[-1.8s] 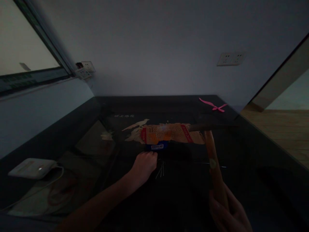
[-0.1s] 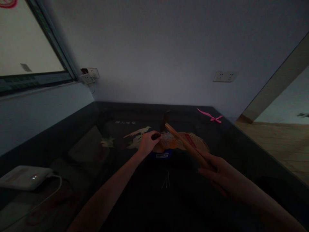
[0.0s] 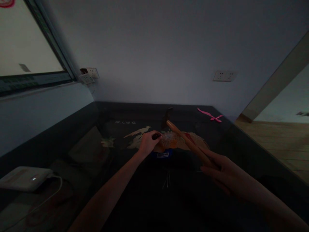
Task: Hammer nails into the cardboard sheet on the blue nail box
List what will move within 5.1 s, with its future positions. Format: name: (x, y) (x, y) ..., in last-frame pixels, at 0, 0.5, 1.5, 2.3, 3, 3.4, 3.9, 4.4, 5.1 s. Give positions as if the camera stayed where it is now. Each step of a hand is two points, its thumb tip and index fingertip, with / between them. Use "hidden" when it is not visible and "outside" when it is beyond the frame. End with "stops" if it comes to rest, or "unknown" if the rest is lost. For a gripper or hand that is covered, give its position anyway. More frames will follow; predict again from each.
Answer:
wooden-handled hammer: (191, 145) (191, 146) (192, 150) (192, 148) (191, 150) (192, 150) (190, 152) (189, 155) (188, 155)
right hand: (200, 168)/(192, 148) (201, 171)/(193, 150) (200, 173)/(194, 152) (201, 174)/(194, 153) (201, 175)/(194, 154) (202, 175)/(196, 154) (200, 176)/(193, 156) (199, 177)/(192, 157) (199, 179)/(192, 156)

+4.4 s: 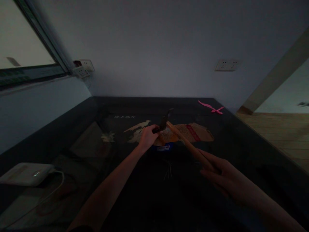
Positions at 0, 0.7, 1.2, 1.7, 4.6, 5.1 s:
wooden-handled hammer: (190, 147) (190, 148) (196, 157) (228, 170) hidden (197, 143)
thin steel nail: (166, 174) (166, 174) (166, 174) (166, 174) (163, 126) (164, 128)
right hand: (201, 169)/(193, 149) (201, 171)/(193, 149) (206, 187)/(202, 170) (243, 217)/(234, 189) unknown

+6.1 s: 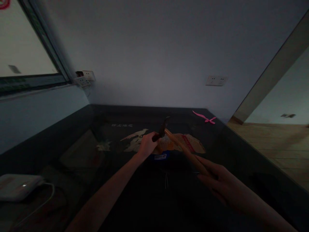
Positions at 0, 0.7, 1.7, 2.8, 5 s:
wooden-handled hammer: (188, 154) (188, 154) (190, 151) (190, 152) (201, 167)
right hand: (200, 175)/(193, 155) (198, 176)/(192, 156) (197, 176)/(192, 156) (197, 176)/(193, 157) (216, 203)/(208, 182)

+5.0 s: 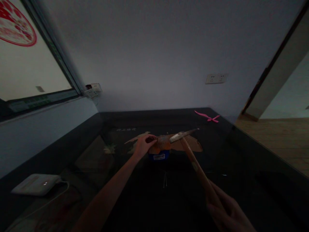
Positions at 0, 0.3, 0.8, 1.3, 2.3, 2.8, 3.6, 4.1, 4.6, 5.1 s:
wooden-handled hammer: (196, 165) (188, 152) (180, 146) (180, 150) (195, 161) (202, 169) (201, 168) (198, 166) (196, 165) (194, 164)
thin steel nail: (166, 180) (166, 180) (166, 180) (166, 180) (166, 180) (166, 177) (166, 171) (160, 137) stops
left hand: (156, 141)/(156, 138) (156, 140)/(156, 139) (156, 140)/(157, 139) (156, 140)/(156, 139) (151, 144)/(152, 140) (168, 179)/(163, 178) (163, 173)/(164, 173) (159, 137)/(159, 137) (159, 139)/(160, 139) (159, 140)/(159, 140)
right hand: (208, 199)/(204, 180) (197, 174)/(192, 154) (188, 165)/(183, 147) (190, 169)/(183, 151) (206, 195)/(196, 173) (210, 208)/(197, 181) (208, 207)/(198, 182) (205, 203)/(198, 182) unknown

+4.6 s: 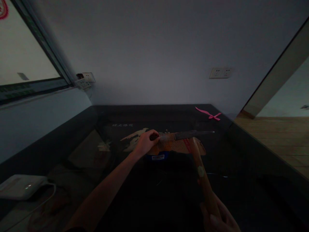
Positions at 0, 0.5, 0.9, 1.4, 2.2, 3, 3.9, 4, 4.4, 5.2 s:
wooden-handled hammer: (199, 169) (197, 168) (192, 152) (185, 153) (185, 156) (188, 154) (186, 154) (185, 157) stops

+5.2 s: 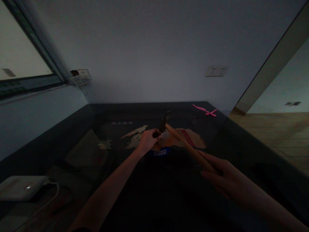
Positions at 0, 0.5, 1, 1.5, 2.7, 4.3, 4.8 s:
wooden-handled hammer: (190, 149) (190, 147) (188, 151) (190, 147) (214, 166) hidden hidden
thin steel nail: hidden hidden hidden hidden (165, 175) (163, 131) (163, 132)
right hand: (201, 171)/(194, 151) (201, 171)/(194, 150) (201, 172)/(193, 151) (200, 170)/(194, 150) (226, 203)/(218, 183) unknown

